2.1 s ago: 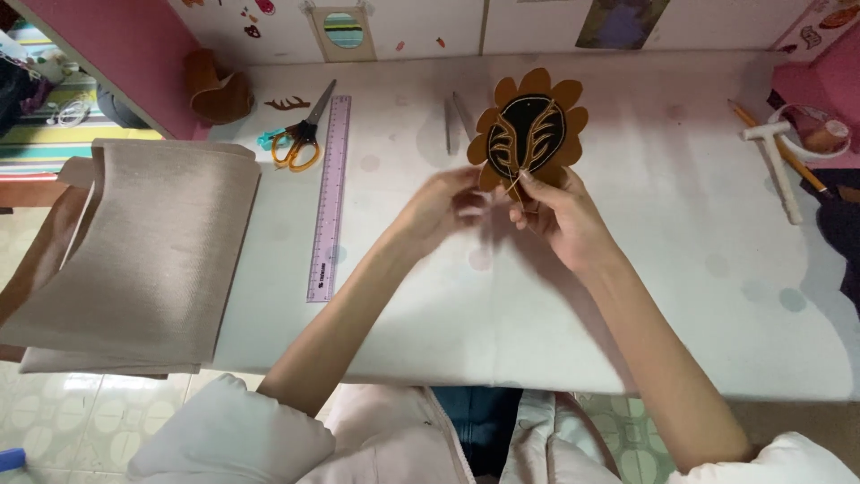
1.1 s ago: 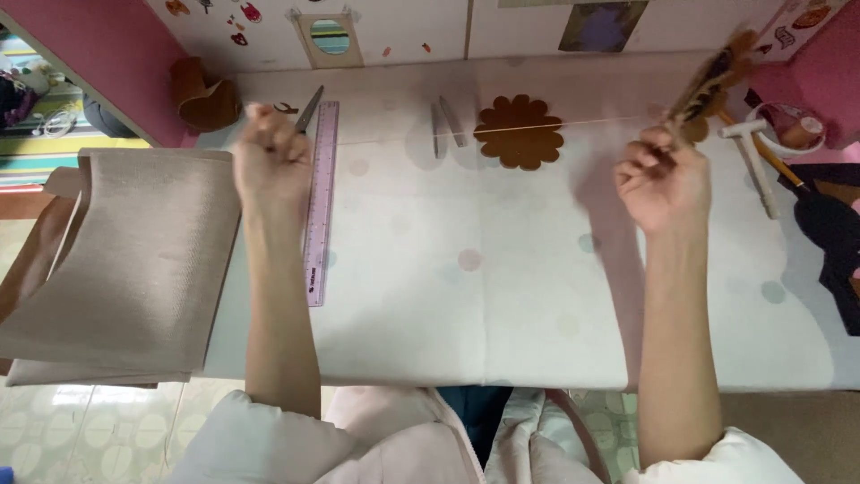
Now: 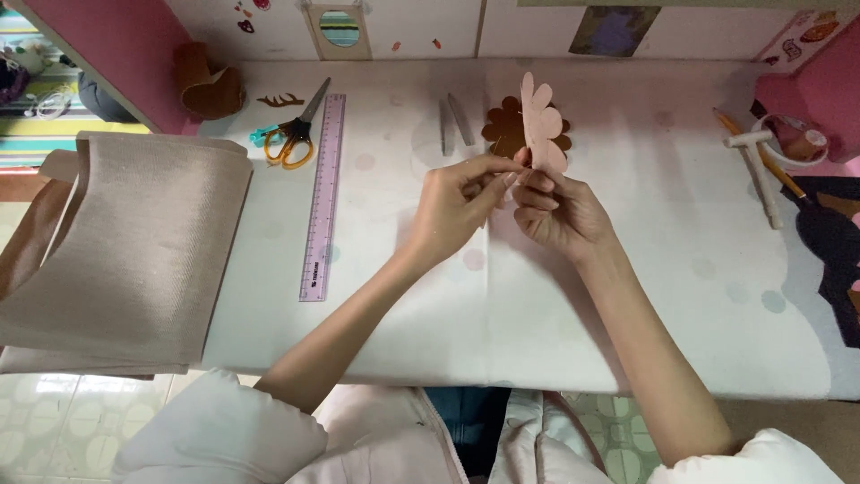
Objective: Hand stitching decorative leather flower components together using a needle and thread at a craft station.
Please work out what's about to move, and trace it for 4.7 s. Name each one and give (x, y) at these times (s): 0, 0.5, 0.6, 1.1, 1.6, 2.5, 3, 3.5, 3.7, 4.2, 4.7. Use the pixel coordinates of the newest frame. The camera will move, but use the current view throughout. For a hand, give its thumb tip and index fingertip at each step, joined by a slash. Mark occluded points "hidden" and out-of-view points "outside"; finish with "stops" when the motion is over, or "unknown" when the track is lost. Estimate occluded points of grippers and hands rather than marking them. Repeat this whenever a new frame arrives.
brown leather flower with black antler center: (540, 125) (542, 127) (541, 128) (528, 136) (531, 146) (528, 147) (518, 163) (728, 112) (759, 120) (573, 121) (527, 147)
sewing needle with tan thread: (519, 171) (528, 168) (527, 169) (516, 168) (515, 168) (512, 167) (502, 140) (326, 86) (226, 88) (494, 151) (491, 182)
left hand: (510, 177)/(520, 166) (510, 174)/(529, 164) (509, 174)/(528, 165) (500, 179)/(517, 170) (496, 178)/(510, 177) (509, 175)/(508, 166) (486, 160)/(489, 166) (317, 87)/(329, 85) (227, 95)/(242, 92) (483, 165)/(491, 148) (480, 186)/(483, 183)
right hand: (546, 167)/(524, 154) (544, 172)/(524, 161) (542, 173)/(523, 161) (527, 177)/(520, 177) (531, 164)/(522, 185) (518, 168)/(521, 182) (511, 174)/(517, 186) (712, 123)/(722, 135) (739, 129)/(746, 151) (569, 174)/(560, 148) (528, 160)/(514, 182)

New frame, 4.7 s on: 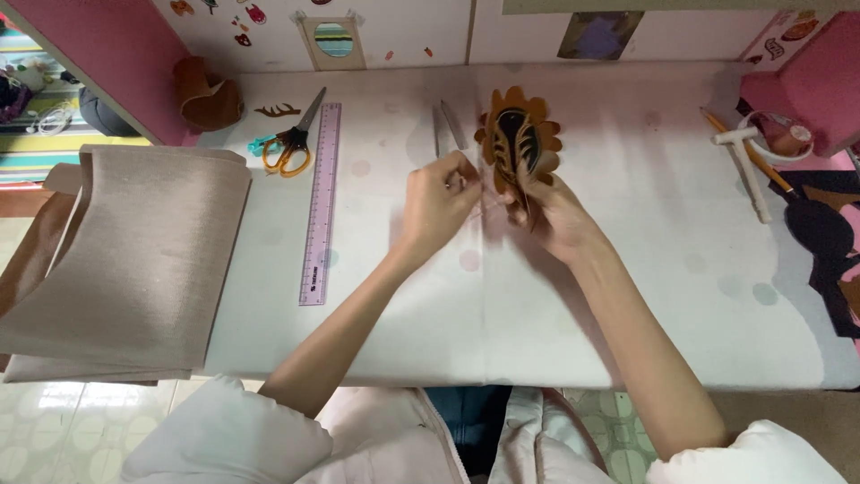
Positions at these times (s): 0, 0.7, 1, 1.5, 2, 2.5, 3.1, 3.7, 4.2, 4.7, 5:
brown leather flower with black antler center: (517, 148) (622, 109) (798, 129) (799, 134) (529, 134) (513, 142) (501, 151) (524, 133) (513, 152) (666, 94) (762, 127)
sewing needle with tan thread: (484, 183) (425, 153) (324, 111) (214, 92) (481, 156) (493, 170) (493, 171) (504, 171) (454, 154) (248, 105) (154, 131)
left hand: (473, 187)/(476, 184) (412, 162)/(429, 147) (324, 121)/(337, 113) (208, 109)/(226, 102) (473, 164)/(475, 158) (482, 172)/(491, 170) (481, 180)/(486, 177) (447, 155)/(459, 161) (440, 156)/(449, 153) (254, 120)/(252, 108) (165, 141)/(156, 125)
right hand: (519, 160)/(507, 182) (601, 131)/(610, 129) (755, 138)/(758, 156) (763, 144)/(771, 169) (526, 160)/(530, 161) (510, 168)/(509, 165) (506, 172)/(508, 156) (515, 167)/(509, 168) (502, 178)/(499, 177) (652, 119)/(634, 132) (743, 134)/(737, 143)

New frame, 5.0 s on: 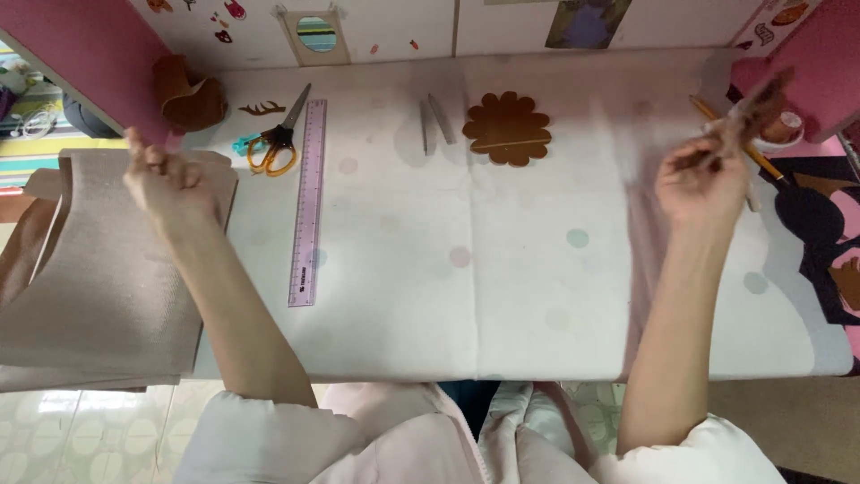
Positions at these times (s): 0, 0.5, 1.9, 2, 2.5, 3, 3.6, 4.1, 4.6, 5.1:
brown leather flower with black antler center: (750, 114) (638, 98) (533, 130) (535, 129) (534, 131) (532, 131) (496, 141) (482, 150) (490, 139) (491, 138)
sewing needle with tan thread: (132, 133) (225, 88) (500, 169) (497, 171) (505, 171) (503, 171) hidden hidden hidden (456, 151)
left hand: (144, 142)/(134, 126) (228, 90)/(269, 89) (479, 179)/(501, 167) (488, 180)/(500, 172) (490, 180)/(508, 168) (488, 180)/(505, 169) (473, 176)/(486, 172) (460, 186)/(475, 192) (457, 186)/(467, 189) (413, 154)/(415, 117)
right hand: (731, 122)/(725, 130) (640, 109)/(660, 106) (526, 173)/(506, 160) (523, 174)/(502, 158) (519, 170)/(504, 164) (518, 169)/(500, 162) (496, 158)/(503, 165) (486, 163)/(499, 171) (496, 154)/(499, 156) (508, 154)/(508, 166)

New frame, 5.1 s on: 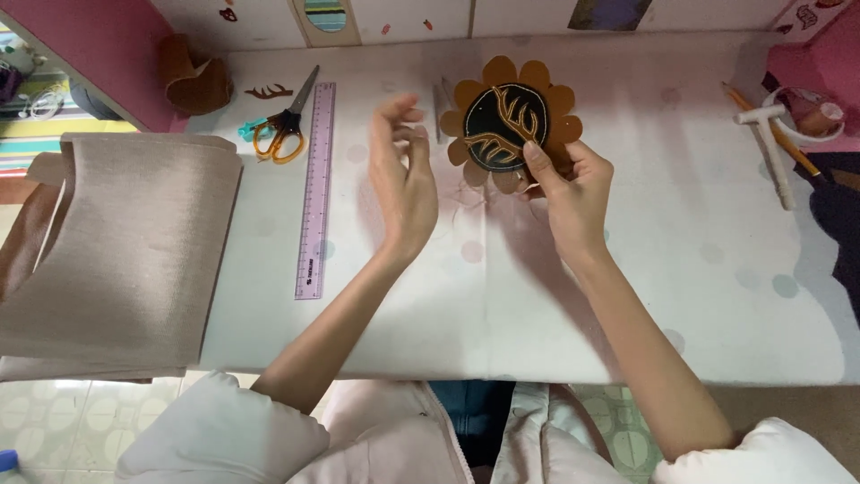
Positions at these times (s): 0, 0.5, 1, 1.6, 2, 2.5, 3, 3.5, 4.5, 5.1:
brown leather flower with black antler center: (508, 126) (478, 132) (627, 94) (793, 104) (562, 94) (495, 129) (492, 133) (478, 144) (484, 152) (665, 75)
sewing needle with tan thread: (470, 140) (502, 165) (357, 71) (164, 70) (411, 100) (504, 158) (504, 161) (497, 162) hidden (255, 90)
left hand: (425, 142)/(428, 103) (497, 160)/(496, 166) (354, 75)/(362, 85) (163, 71)/(181, 65) (397, 118)/(417, 99) (493, 166)/(495, 169) (492, 172)/(494, 171) (492, 178)/(484, 181) (462, 142)/(480, 166) (278, 95)/(265, 80)
right hand: (527, 144)/(525, 157) (505, 166)/(508, 169) (637, 131)/(640, 123) (782, 135)/(807, 126) (585, 131)/(585, 116) (528, 155)/(529, 146) (523, 153)/(523, 144) (520, 166)/(512, 161) (510, 161)/(509, 152) (627, 123)/(637, 118)

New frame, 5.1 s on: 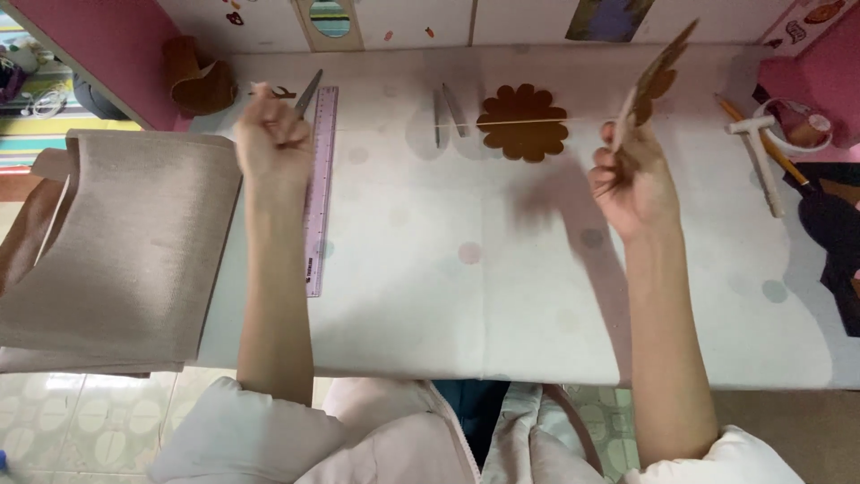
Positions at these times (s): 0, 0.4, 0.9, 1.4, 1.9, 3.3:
brown leather flower with black antler center: (652, 83) (691, 75) (590, 112) (562, 126) (564, 124) (483, 168)
sewing needle with tan thread: (255, 90) (133, 118) (493, 153) (515, 170) (515, 168) hidden
left hand: (278, 96)/(266, 81) (141, 118)/(147, 114) (470, 166)/(492, 142) (497, 184)/(509, 176) (493, 185)/(505, 179) (474, 190)/(474, 191)
right hand: (616, 129)/(625, 125) (660, 117)/(665, 108) (556, 149)/(550, 136) (528, 164)/(522, 146) (531, 162)/(520, 147) (514, 160)/(507, 156)

